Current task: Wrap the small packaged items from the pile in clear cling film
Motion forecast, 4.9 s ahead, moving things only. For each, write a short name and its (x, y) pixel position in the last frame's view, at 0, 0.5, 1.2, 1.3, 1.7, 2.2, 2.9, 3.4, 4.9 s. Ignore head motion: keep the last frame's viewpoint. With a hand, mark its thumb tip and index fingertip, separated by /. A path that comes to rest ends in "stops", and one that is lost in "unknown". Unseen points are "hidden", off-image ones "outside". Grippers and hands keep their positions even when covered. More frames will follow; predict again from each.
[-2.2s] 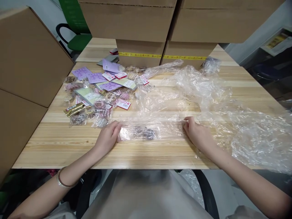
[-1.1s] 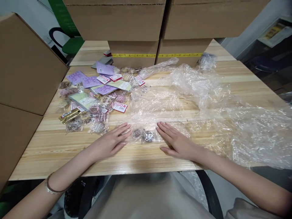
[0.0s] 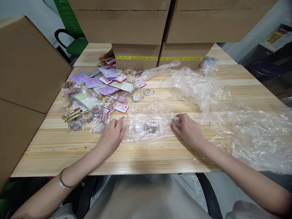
small bagged metal trinkets: (147, 128) (149, 125) (146, 100) (147, 99) (149, 120) (152, 130) (152, 120) (149, 117) (153, 114)
clear cling film sheet: (149, 123) (149, 122) (141, 98) (141, 96) (144, 118) (143, 125) (144, 116) (146, 115) (151, 112)
left hand: (123, 128)/(124, 120) (137, 132)/(140, 122) (126, 101)/(133, 98) (122, 98)/(132, 94) (120, 120)/(133, 113) (116, 126)/(128, 115) (133, 118)/(130, 102) (144, 118)/(138, 112) (147, 113)/(140, 105)
right hand: (173, 123)/(175, 117) (166, 130)/(158, 123) (158, 106)/(148, 98) (159, 101)/(148, 93) (168, 119)/(157, 115) (169, 132)/(157, 127) (161, 117)/(165, 123) (148, 127)/(154, 109) (154, 111)/(152, 107)

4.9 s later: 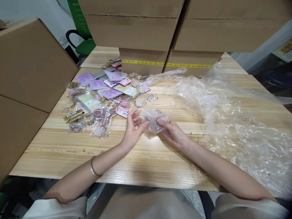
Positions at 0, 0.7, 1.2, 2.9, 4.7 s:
small bagged metal trinkets: (155, 122) (151, 124) (218, 94) hidden hidden
clear cling film sheet: (154, 120) (151, 123) (218, 93) hidden hidden
left hand: (149, 121)/(142, 111) (155, 129)/(151, 121) (147, 121)/(149, 120) (152, 124)/(152, 128) (152, 125)/(152, 127)
right hand: (157, 120)/(155, 114) (154, 131)/(152, 114) (223, 94)/(224, 98) (213, 72)/(216, 73) (249, 58)/(243, 56)

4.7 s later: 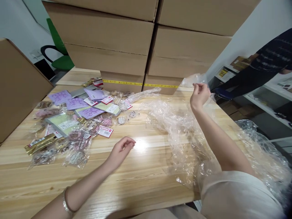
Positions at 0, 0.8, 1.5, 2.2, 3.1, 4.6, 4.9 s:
clear cling film sheet: (197, 85) (132, 169) (134, 162) (125, 162) (125, 162) (136, 151) (136, 149)
red and white card packet: (105, 131) (105, 131) (114, 143) (126, 159) (136, 164) stops
red and white card packet: (108, 100) (108, 100) (108, 100) (105, 101) (134, 164) (136, 162) (137, 162)
left hand: (134, 143)/(135, 145) (126, 145)/(121, 147) (106, 136)/(111, 133) (126, 166)/(131, 151) (131, 180)/(136, 153) (128, 163)/(134, 156) (138, 169)/(142, 154)
right hand: (198, 85)/(195, 83) (148, 147)/(141, 147) (131, 133)/(130, 129) (105, 100)/(105, 101) (138, 169)/(135, 161) (148, 151)/(150, 156) (143, 159)/(145, 145)

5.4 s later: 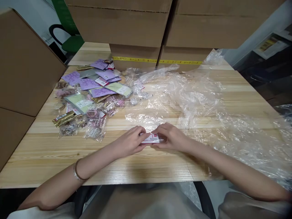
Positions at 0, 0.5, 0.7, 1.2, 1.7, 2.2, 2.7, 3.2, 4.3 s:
clear cling film sheet: (148, 127) (147, 122) (147, 122) (146, 120) (145, 122) (142, 121) (145, 124) (144, 123) (150, 127)
red and white card packet: (151, 140) (148, 135) (148, 136) (146, 134) (147, 135) (143, 129) (145, 132) (145, 133) (148, 127)
red and white card packet: (151, 138) (148, 133) (147, 134) (146, 133) (146, 134) (143, 128) (145, 131) (144, 131) (147, 126)
left hand: (146, 145)/(150, 136) (147, 134)/(148, 128) (147, 136)/(147, 128) (146, 139)/(146, 122) (147, 142)/(146, 126) (145, 138)/(144, 121) (144, 137)/(141, 126) (145, 137)/(146, 123) (140, 130)/(146, 120)
right hand: (153, 146)/(152, 135) (152, 136)/(151, 127) (152, 142)/(147, 130) (149, 129)/(150, 131) (147, 141)/(149, 132) (147, 134)/(149, 125) (146, 127)/(149, 129) (148, 136)/(147, 130) (147, 130)/(153, 125)

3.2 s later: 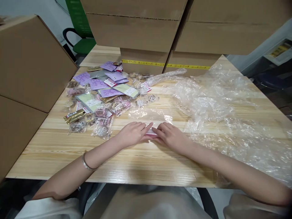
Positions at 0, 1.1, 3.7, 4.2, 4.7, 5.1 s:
clear cling film sheet: (151, 125) (156, 129) hidden hidden hidden hidden
red and white card packet: (151, 134) (154, 129) hidden hidden hidden hidden
red and white card packet: (151, 133) (154, 127) hidden hidden hidden hidden
clear cling film sheet: hidden hidden (144, 120) (137, 139) (154, 122) (157, 129)
left hand: (151, 138)/(152, 124) (146, 131)/(152, 121) unknown
right hand: (154, 138)/(153, 131) (153, 131)/(159, 127) (156, 138)/(146, 136) (153, 120)/(157, 120) (193, 81)/(185, 93) (195, 99)/(195, 90)

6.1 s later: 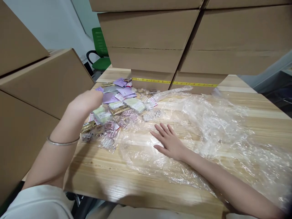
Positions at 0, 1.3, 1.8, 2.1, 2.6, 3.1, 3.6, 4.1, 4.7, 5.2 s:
clear cling film sheet: (157, 148) (157, 148) (157, 148) (157, 148) (159, 144) (157, 138) (157, 139) (158, 136) (154, 138) (155, 144)
purple patterned packet: (99, 91) (161, 133) (161, 144) (161, 145) (161, 145) (161, 145) (161, 145) (161, 145) (166, 143) (160, 148)
purple patterned packet: (126, 91) (160, 128) (161, 141) (161, 142) (161, 142) (161, 142) (161, 142) (161, 142) (166, 141) (160, 150)
left hand: (105, 92)/(105, 91) (157, 139)/(162, 136) (152, 156)/(159, 150) (123, 163)/(138, 151) (139, 149)/(141, 146) (132, 135)/(131, 135) (153, 164)/(161, 145) (135, 143)/(146, 139) (125, 135)/(127, 137) (124, 142)/(128, 138)
right hand: (155, 146)/(150, 132) (179, 124)/(172, 115) (170, 172)/(163, 147) (186, 191)/(171, 168) (175, 149)/(171, 139) (173, 137)/(167, 136) (176, 150)/(166, 138) (180, 148)/(167, 138) (184, 139)/(180, 146) (184, 145)/(191, 148)

